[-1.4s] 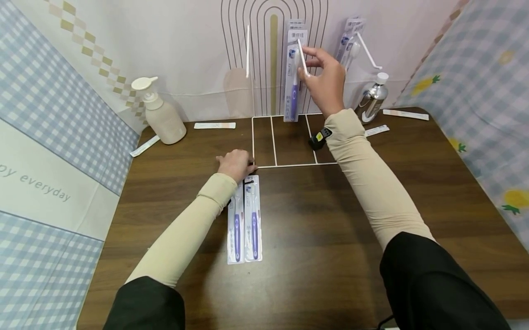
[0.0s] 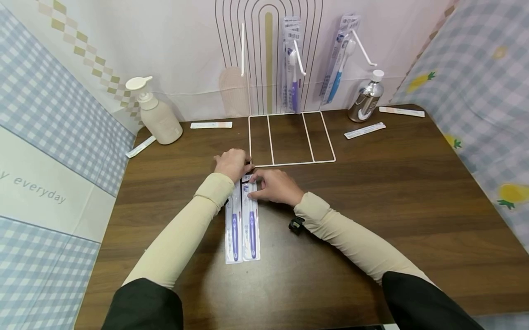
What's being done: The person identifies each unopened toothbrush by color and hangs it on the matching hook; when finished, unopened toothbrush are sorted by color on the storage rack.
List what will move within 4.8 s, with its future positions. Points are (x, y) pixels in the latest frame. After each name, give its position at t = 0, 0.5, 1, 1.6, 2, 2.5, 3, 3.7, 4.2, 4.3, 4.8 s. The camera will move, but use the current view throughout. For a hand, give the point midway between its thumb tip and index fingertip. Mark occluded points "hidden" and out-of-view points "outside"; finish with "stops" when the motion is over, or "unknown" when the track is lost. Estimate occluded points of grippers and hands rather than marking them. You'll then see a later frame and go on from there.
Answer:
packaged purple toothbrush: (250, 216) (254, 217) (280, 184) (310, 122) (298, 114) (293, 85) (292, 76) stops
right hand: (252, 190) (258, 189) (285, 160) (317, 100) (305, 89) (298, 66) (294, 75) (250, 177) (237, 192) (236, 192) (241, 196)

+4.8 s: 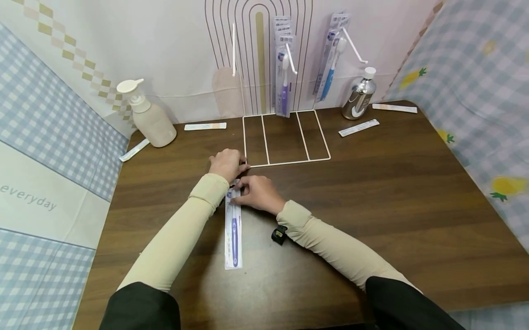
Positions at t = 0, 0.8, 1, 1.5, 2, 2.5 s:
packaged purple toothbrush: (233, 225) (290, 175) (297, 155) (298, 123) (287, 107) hidden
right hand: (236, 196) (290, 153) (299, 130) (303, 97) (293, 82) unknown

